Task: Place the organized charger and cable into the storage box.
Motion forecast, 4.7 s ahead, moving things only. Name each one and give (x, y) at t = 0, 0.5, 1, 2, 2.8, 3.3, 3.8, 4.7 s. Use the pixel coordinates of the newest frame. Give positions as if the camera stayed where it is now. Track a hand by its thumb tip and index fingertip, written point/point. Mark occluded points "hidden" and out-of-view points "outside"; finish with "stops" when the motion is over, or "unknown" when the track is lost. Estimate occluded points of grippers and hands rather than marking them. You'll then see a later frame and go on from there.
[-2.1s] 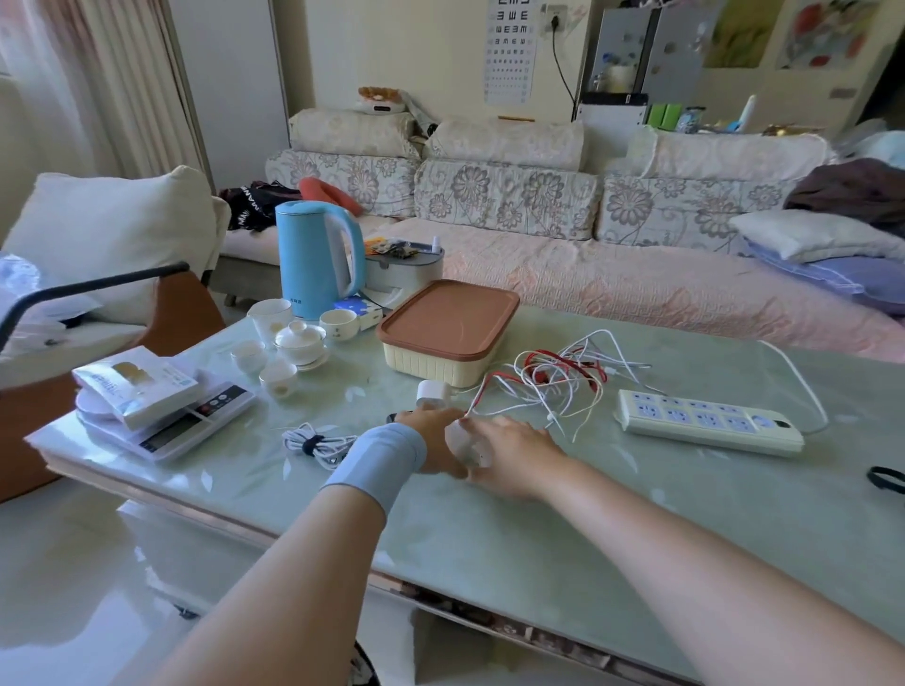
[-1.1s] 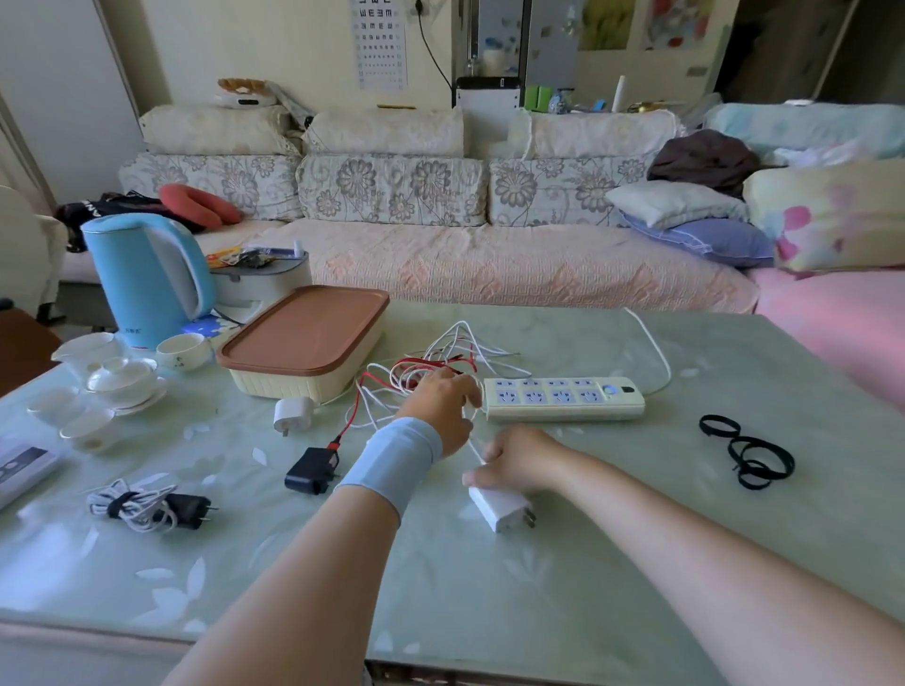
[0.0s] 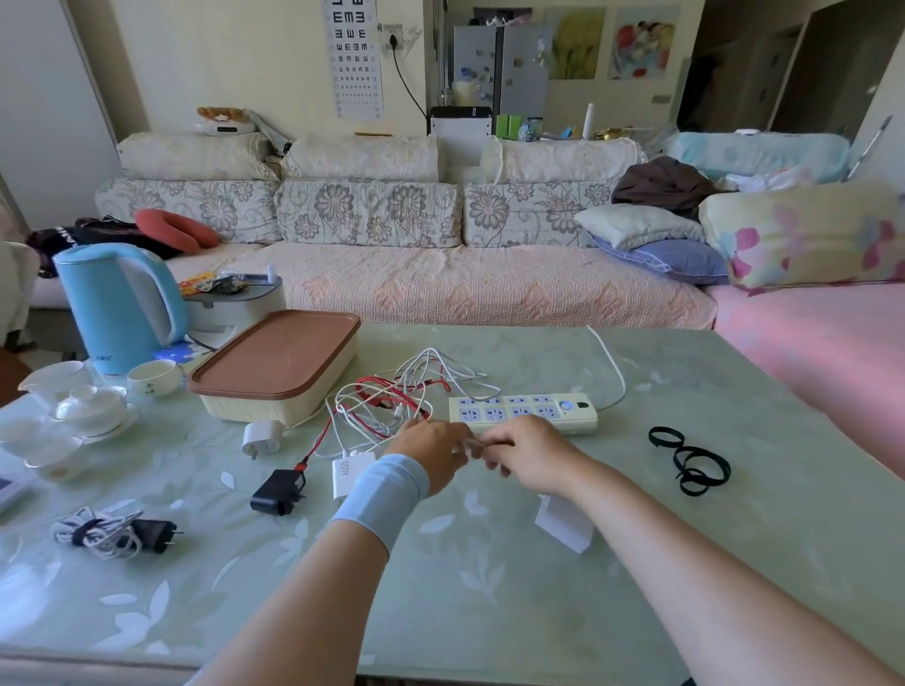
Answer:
white 90W charger with cable: (564, 522) (597, 550) (611, 551) (608, 551) (615, 550) (605, 551) (642, 414) (569, 394)
tangle of red and white charger cables: (382, 403) (379, 419) (355, 423) (360, 428) (361, 429) (360, 432) (419, 434) (412, 460)
left hand: (467, 446)/(473, 441) (490, 431)/(489, 440) (452, 411)/(449, 419) (448, 406)/(441, 420) (452, 420)/(447, 437) (454, 435)/(452, 433) (405, 368)/(411, 382) (443, 401)/(451, 383)
right hand: (485, 452)/(478, 465) (504, 440)/(480, 377) (534, 383)/(560, 408) (540, 407)/(534, 387) (565, 391)/(566, 389) (485, 389)/(493, 408) (496, 409)/(493, 351) (427, 410)/(441, 429)

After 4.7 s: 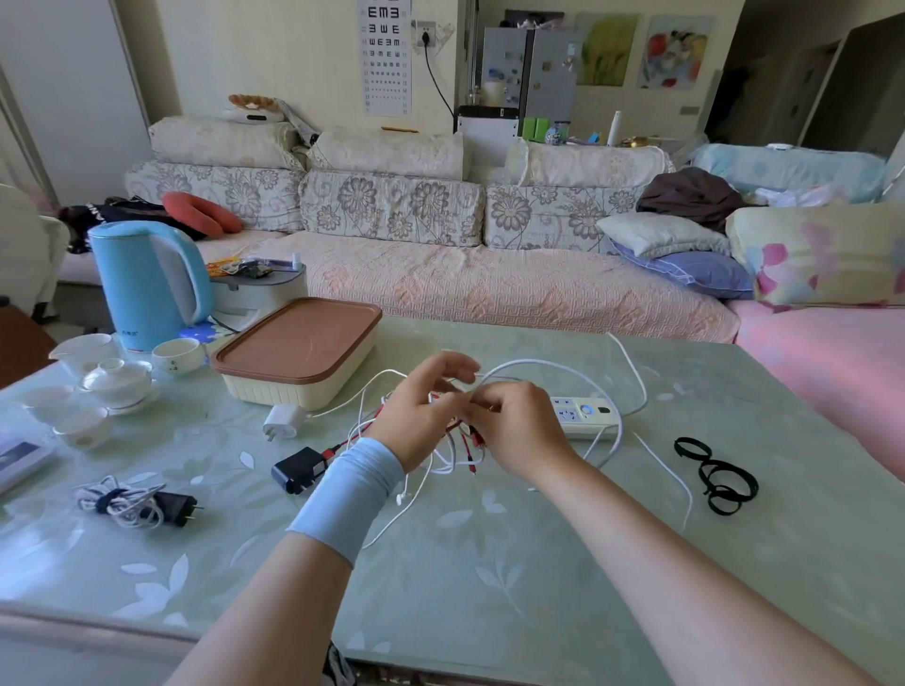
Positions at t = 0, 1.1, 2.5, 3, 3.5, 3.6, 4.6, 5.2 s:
white 90W charger with cable: (601, 396) (610, 560) (619, 561) (462, 377) (622, 560) stops
tangle of red and white charger cables: (431, 453) (439, 448) (436, 458) (435, 452) (448, 465) (448, 467) (437, 461) (442, 475)
left hand: (472, 395)/(481, 377) (455, 369)/(457, 383) (472, 378)/(479, 405) (434, 353)/(442, 371) (491, 440)/(494, 431) (487, 423)/(491, 432) (419, 341)/(429, 328) (493, 421)/(487, 418)
right hand: (454, 403)/(466, 423) (451, 409)/(446, 405) (516, 341)/(498, 347) (447, 424)/(437, 415) (532, 336)/(524, 340) (526, 341)/(513, 345) (459, 384)/(450, 399) (507, 339)/(490, 339)

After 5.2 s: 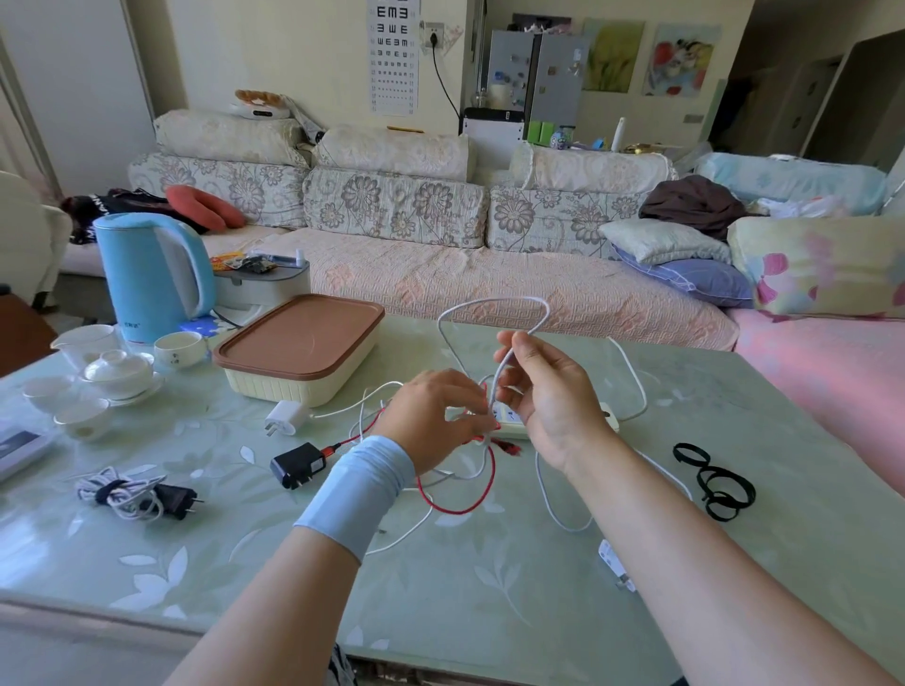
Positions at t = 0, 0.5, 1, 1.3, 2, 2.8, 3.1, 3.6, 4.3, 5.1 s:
white 90W charger with cable: (615, 563) (616, 564) (428, 307) (404, 315) (504, 330) (623, 563) (633, 554) (629, 554) (620, 587) (626, 591)
tangle of red and white charger cables: (445, 474) (439, 443) (442, 435) (424, 462) (443, 474) (416, 490) (384, 454) (376, 463) stops
bunch of black cable ties: (717, 481) (717, 481) (717, 481) (717, 481) (717, 481) (717, 481) (717, 481) (717, 481) (717, 481) (693, 462)
left hand: (496, 422)/(490, 418) (426, 351)/(432, 363) (375, 330)/(384, 339) (372, 321)/(384, 328) (479, 419)/(479, 433) (470, 376)/(479, 392) (459, 495)/(486, 494) (559, 463)/(583, 475) (590, 484)/(631, 481) (670, 462)/(695, 435)
right hand: (512, 340)/(496, 340) (481, 398)/(474, 392) (508, 412)/(496, 402) (427, 428)/(425, 421) (497, 335)/(486, 343) (509, 406)/(496, 430) (580, 457)/(559, 466) (639, 487)/(632, 492) (595, 540)/(608, 540) (710, 468)/(698, 468)

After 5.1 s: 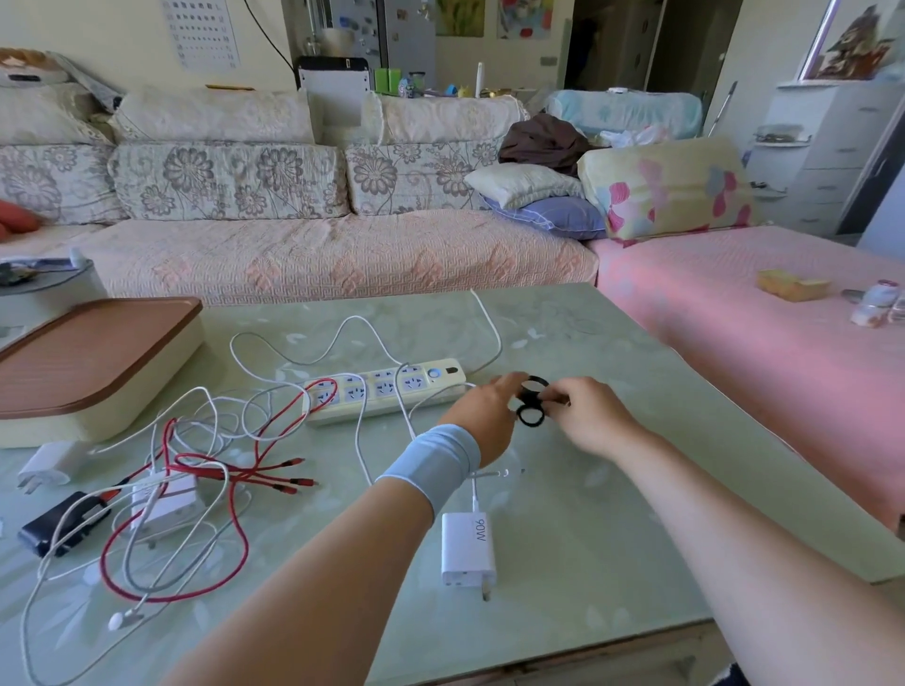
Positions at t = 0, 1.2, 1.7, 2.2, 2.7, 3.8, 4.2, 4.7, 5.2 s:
bunch of black cable ties: (533, 400) (459, 402) (456, 413) (444, 401) (448, 390) (433, 395) (437, 414) (429, 398) (480, 341)
left hand: (504, 408)/(526, 374) (411, 375)/(425, 379) (429, 364)/(435, 359) (398, 342)/(402, 342) (378, 352)/(391, 347) (396, 403)/(418, 396) (411, 394)/(403, 420) (388, 396)/(401, 410) (389, 400)/(404, 404)
right hand: (546, 403)/(536, 405) (502, 396)/(480, 386) (417, 385)/(434, 407) (411, 360)/(407, 371) (484, 350)/(470, 362) (432, 386)/(428, 375) (430, 407)/(443, 396) (473, 393)/(471, 399) (493, 375)/(465, 366)

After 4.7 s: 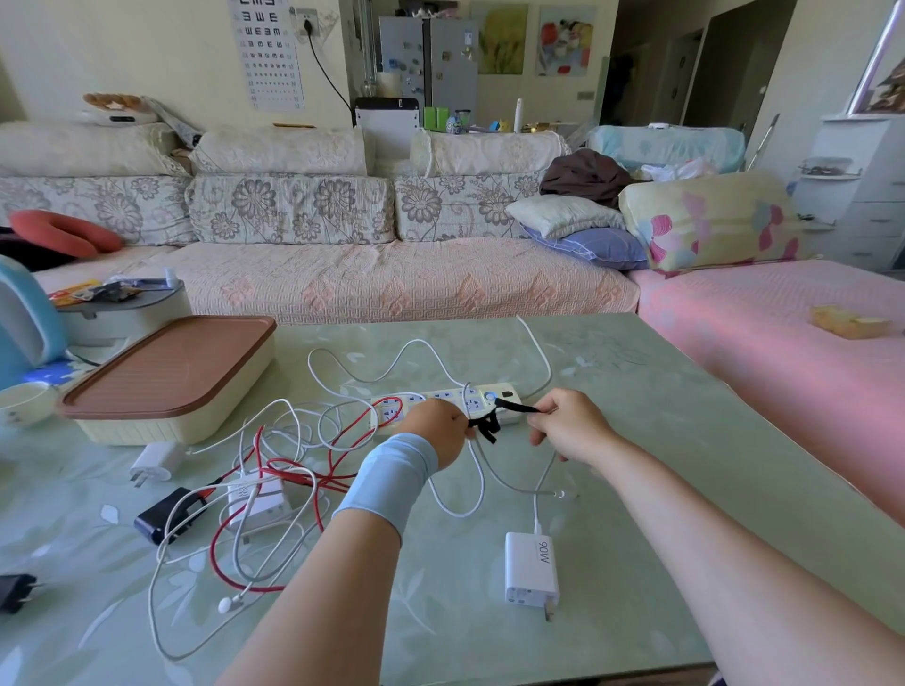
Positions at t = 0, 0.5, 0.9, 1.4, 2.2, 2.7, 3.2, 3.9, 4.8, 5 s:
bunch of black cable ties: (495, 419) (545, 368) (592, 397) hidden hidden (584, 418) stops
single black cable tie: hidden (469, 397) (487, 392) (495, 409) (526, 389) (466, 438) (506, 459) stops
left hand: (458, 415)/(467, 429) (459, 418)/(473, 424) (480, 414)/(495, 421) (491, 385)/(505, 381) (427, 488)/(412, 483) (430, 517)/(431, 498) (378, 571)/(385, 554) (409, 540)/(407, 533) (483, 517)/(487, 479) (471, 478)/(471, 479)
right hand: (534, 416)/(532, 422) (555, 400)/(527, 391) (589, 426)/(585, 428) (529, 394)/(509, 405) (539, 380)/(535, 382) (495, 423)/(498, 440) (471, 522)/(464, 525) (492, 454)/(458, 435) (505, 492)/(514, 517) (472, 498)/(509, 525)

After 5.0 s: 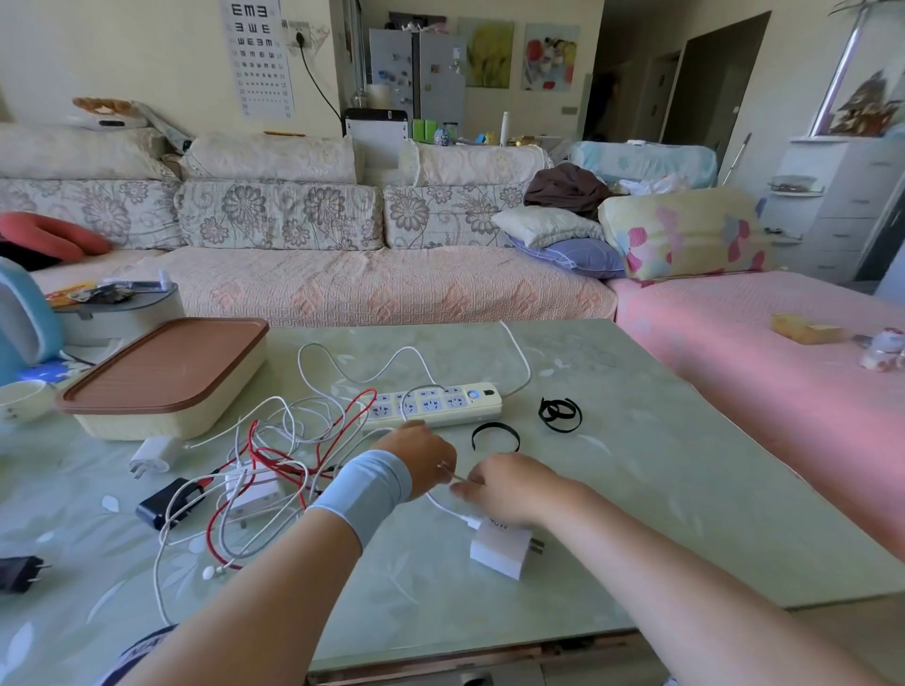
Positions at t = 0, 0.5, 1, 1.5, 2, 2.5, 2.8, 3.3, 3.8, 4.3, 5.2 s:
white 90W charger with cable: (501, 546) (496, 531) (496, 448) (370, 478) (382, 466) (402, 470) (377, 462) (415, 473) (398, 465) (424, 471) (414, 446)
left hand: (454, 465)/(453, 467) (433, 465)/(433, 447) (381, 365)/(344, 386) (276, 259)/(287, 298) (256, 273)/(263, 311) (240, 293)/(247, 310) (346, 333)/(369, 351) (205, 290)/(222, 301) (337, 328)/(368, 352) (250, 327)/(237, 328) (386, 394)/(404, 401)
right hand: (454, 483)/(488, 507) (457, 473)/(450, 482) (475, 365)/(474, 374) (394, 376)/(370, 393) (313, 430)/(321, 449) (357, 385)/(355, 411) (339, 359)/(351, 394) (350, 434)/(370, 450) (361, 366)/(369, 397) (359, 448)/(367, 453) (386, 347)/(378, 356)

